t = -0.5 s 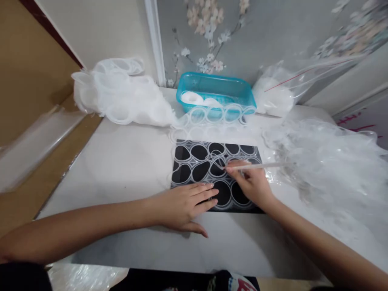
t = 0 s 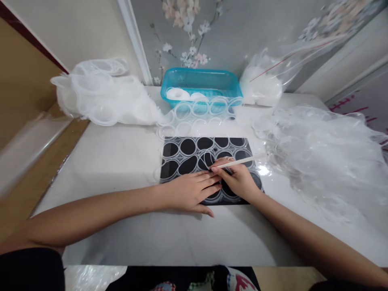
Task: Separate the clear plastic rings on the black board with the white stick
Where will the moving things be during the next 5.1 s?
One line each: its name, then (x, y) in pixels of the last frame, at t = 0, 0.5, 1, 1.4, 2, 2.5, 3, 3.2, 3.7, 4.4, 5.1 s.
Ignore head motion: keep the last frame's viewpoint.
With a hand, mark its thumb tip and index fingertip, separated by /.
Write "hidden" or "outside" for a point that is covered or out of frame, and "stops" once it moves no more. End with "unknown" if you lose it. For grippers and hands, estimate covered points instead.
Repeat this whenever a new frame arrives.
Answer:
white stick: (234, 162) (223, 189) (259, 156) (249, 162) (287, 164) (324, 172) (275, 160) (278, 164) (320, 120) hidden hidden
bunch of clear plastic rings: (217, 160) (219, 159) (231, 161) (234, 161) (245, 158) (267, 154) (253, 159) (254, 159) (253, 149) hidden (196, 217)
left hand: (214, 220)/(221, 187) (212, 220)/(220, 187) (228, 217)/(234, 185) (230, 216)/(234, 184) (241, 217)/(246, 187) (246, 211)/(251, 183) (247, 211)/(251, 183) (246, 212)/(251, 182) (244, 183)/(262, 171) unknown
right hand: (214, 168)/(210, 171) (217, 160)/(210, 159) (232, 165)/(228, 167) (231, 167)/(227, 170) (257, 159)/(250, 162) (274, 155)/(266, 154) (253, 160)/(248, 162) (251, 165)/(244, 166) (279, 117)/(273, 125) unknown

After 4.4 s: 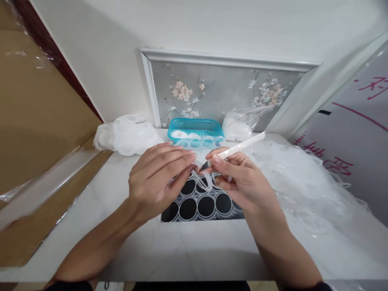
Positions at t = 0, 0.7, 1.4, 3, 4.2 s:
white stick: (235, 149) (216, 167) (202, 171) (182, 183) (182, 183)
bunch of clear plastic rings: (205, 179) (193, 183) (162, 172) (188, 202) (193, 222)
left hand: (190, 165)/(201, 160) (205, 183)/(214, 170) (166, 165)/(175, 165) (202, 225)/(204, 146) (202, 211)/(222, 189)
right hand: (209, 156)/(209, 160) (200, 189)/(196, 197) (202, 188)/(209, 187) (177, 208)/(167, 177) unknown

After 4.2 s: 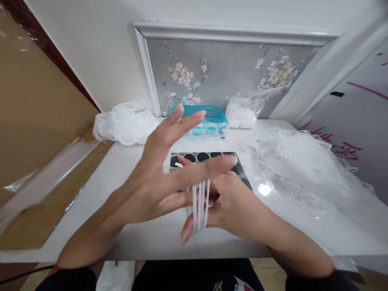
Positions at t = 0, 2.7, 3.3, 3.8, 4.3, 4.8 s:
bunch of clear plastic rings: (199, 205) (217, 188) (209, 178) (209, 184) (208, 191) (215, 185)
left hand: (208, 195)/(231, 170) (213, 188)/(202, 189) (212, 210)/(206, 215) (205, 217)/(201, 227) unknown

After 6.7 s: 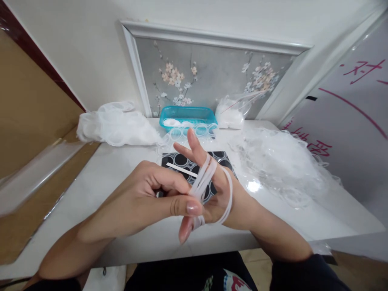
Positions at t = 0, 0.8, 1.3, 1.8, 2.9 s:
bunch of clear plastic rings: (208, 188) (207, 188) (208, 187) (200, 184) (206, 200)
left hand: (207, 206)/(197, 232) (205, 208)/(198, 233) (209, 205)/(197, 225) (215, 212)/(196, 213) (187, 215)/(199, 229)
right hand: (173, 220)/(195, 125) (173, 223)/(187, 127) (175, 224)/(185, 129) (179, 193)/(161, 158) (170, 238)/(178, 139)

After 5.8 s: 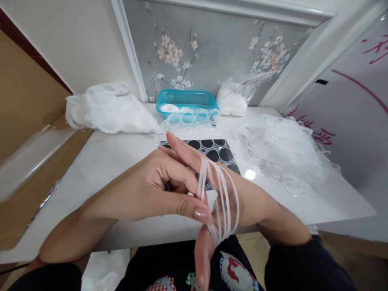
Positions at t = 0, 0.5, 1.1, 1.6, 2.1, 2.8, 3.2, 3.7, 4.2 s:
bunch of clear plastic rings: (217, 198) (217, 198) (207, 186) (200, 167) (198, 177) (203, 183) (206, 185) stops
left hand: (223, 220)/(204, 221) (214, 215)/(203, 220) (217, 192)/(191, 216) (200, 195)/(169, 206) (181, 191)/(180, 204) (208, 193)/(195, 203) (205, 193)/(190, 202) (210, 192)/(191, 201) (207, 192)/(190, 205)

